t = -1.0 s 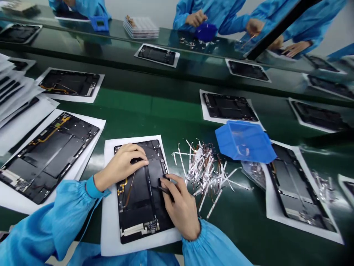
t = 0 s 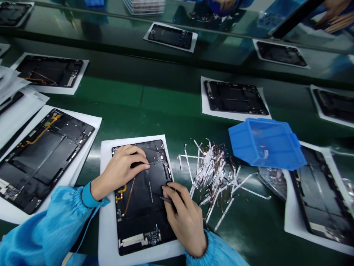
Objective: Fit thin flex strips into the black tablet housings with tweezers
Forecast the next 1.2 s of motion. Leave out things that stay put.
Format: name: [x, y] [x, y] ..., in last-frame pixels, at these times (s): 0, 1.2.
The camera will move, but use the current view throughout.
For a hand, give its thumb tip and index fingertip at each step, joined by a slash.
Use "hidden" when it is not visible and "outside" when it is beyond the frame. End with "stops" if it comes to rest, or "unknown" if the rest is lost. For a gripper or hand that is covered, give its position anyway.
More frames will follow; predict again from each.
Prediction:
black tweezers: [167, 199] [144, 190]
left hand: [148, 164]/[149, 165] [140, 156]/[148, 150]
right hand: [170, 195]/[162, 187] [152, 184]/[141, 171]

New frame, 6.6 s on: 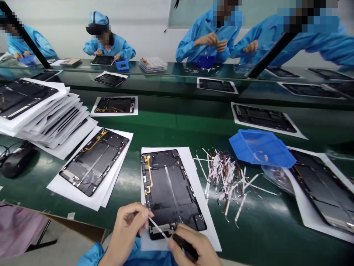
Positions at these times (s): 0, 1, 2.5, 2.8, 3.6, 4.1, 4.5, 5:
black tweezers: [184, 246] [189, 228] [181, 218] [175, 200] [174, 197] stops
thin copper flex strip: [158, 228] [144, 202] [162, 203] [160, 188] [160, 184] stops
left hand: [147, 207]/[151, 217] [154, 211]/[157, 219] [149, 227]/[155, 217] [142, 206]/[145, 207] [144, 202]/[145, 206] stops
right hand: [168, 239]/[175, 256] [174, 225]/[166, 230] [165, 216]/[170, 217] [158, 198]/[162, 201] [158, 196]/[161, 199] stops

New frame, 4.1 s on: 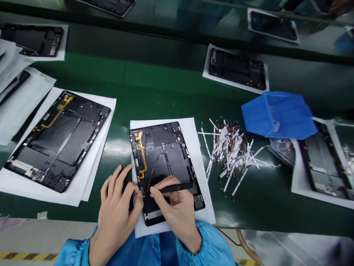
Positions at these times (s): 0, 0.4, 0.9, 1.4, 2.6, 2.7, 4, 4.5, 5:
black tweezers: [174, 188] [174, 187] [174, 188] [173, 189] [149, 197] [162, 217] hidden [345, 102] [257, 146]
thin copper flex strip: [154, 169] [155, 170] [156, 170] [155, 170] [138, 204] [136, 209] hidden hidden hidden
left hand: [135, 191]/[138, 195] [135, 191]/[137, 194] [136, 191]/[137, 194] [137, 191]/[137, 194] [128, 220]/[134, 218] [131, 212]/[134, 205] [141, 210]/[156, 204] [139, 201]/[144, 185] [124, 227]/[131, 162]
right hand: [153, 187]/[156, 191] [153, 186]/[156, 190] [153, 187]/[155, 190] [152, 187]/[155, 190] [149, 193]/[142, 195] [150, 205]/[147, 214] outside/[153, 247] [327, 98]/[322, 101] [156, 193]/[139, 205]

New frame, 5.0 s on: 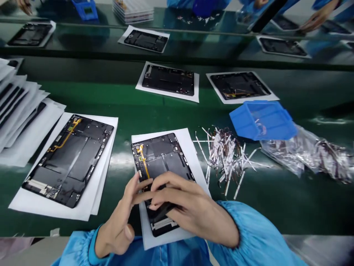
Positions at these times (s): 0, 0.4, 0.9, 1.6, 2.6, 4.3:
black tweezers: [242, 152] [176, 193] [173, 198] [172, 173] [166, 169] [172, 163]
thin copper flex strip: hidden hidden [154, 192] [152, 187] [153, 185] [154, 177]
left hand: [134, 233]/[136, 174] [136, 231]/[139, 173] [137, 234]/[141, 171] [142, 236]/[151, 200] [142, 222]/[154, 198] [154, 190]/[156, 166]
right hand: [159, 200]/[146, 212] [158, 201]/[154, 182] [161, 196]/[156, 201] [160, 172]/[159, 174] [158, 167]/[157, 168] [166, 160]/[163, 159]

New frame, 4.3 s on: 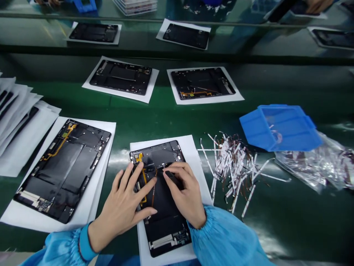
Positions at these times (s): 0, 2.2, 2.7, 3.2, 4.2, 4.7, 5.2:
black tweezers: [174, 177] hidden [164, 193] [209, 219] [226, 186] [236, 169] [269, 179]
black tablet housing: [121, 77] [95, 53] [111, 121] [136, 230] [172, 207] [173, 203] [170, 196]
white foam sheet: [121, 79] [96, 57] [114, 128] [142, 243] [176, 213] [177, 208] [174, 203]
thin copper flex strip: [154, 186] [139, 167] hidden hidden hidden hidden hidden
left hand: [153, 204]/[156, 178] [60, 42]/[55, 40] unknown

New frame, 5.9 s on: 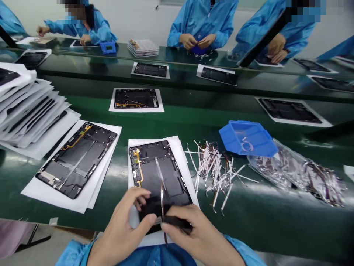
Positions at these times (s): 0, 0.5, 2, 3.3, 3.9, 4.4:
black tweezers: [177, 222] [207, 197] [172, 200] [163, 192] stops
thin copper flex strip: [163, 207] [168, 210] [149, 186] [151, 176] stops
left hand: [151, 212]/[154, 200] [147, 219]/[152, 223] [139, 214]/[150, 205] [134, 199]/[135, 200] stops
right hand: [163, 224]/[170, 238] [187, 209]/[184, 215] [156, 201]/[161, 199] [147, 192]/[150, 195] stops

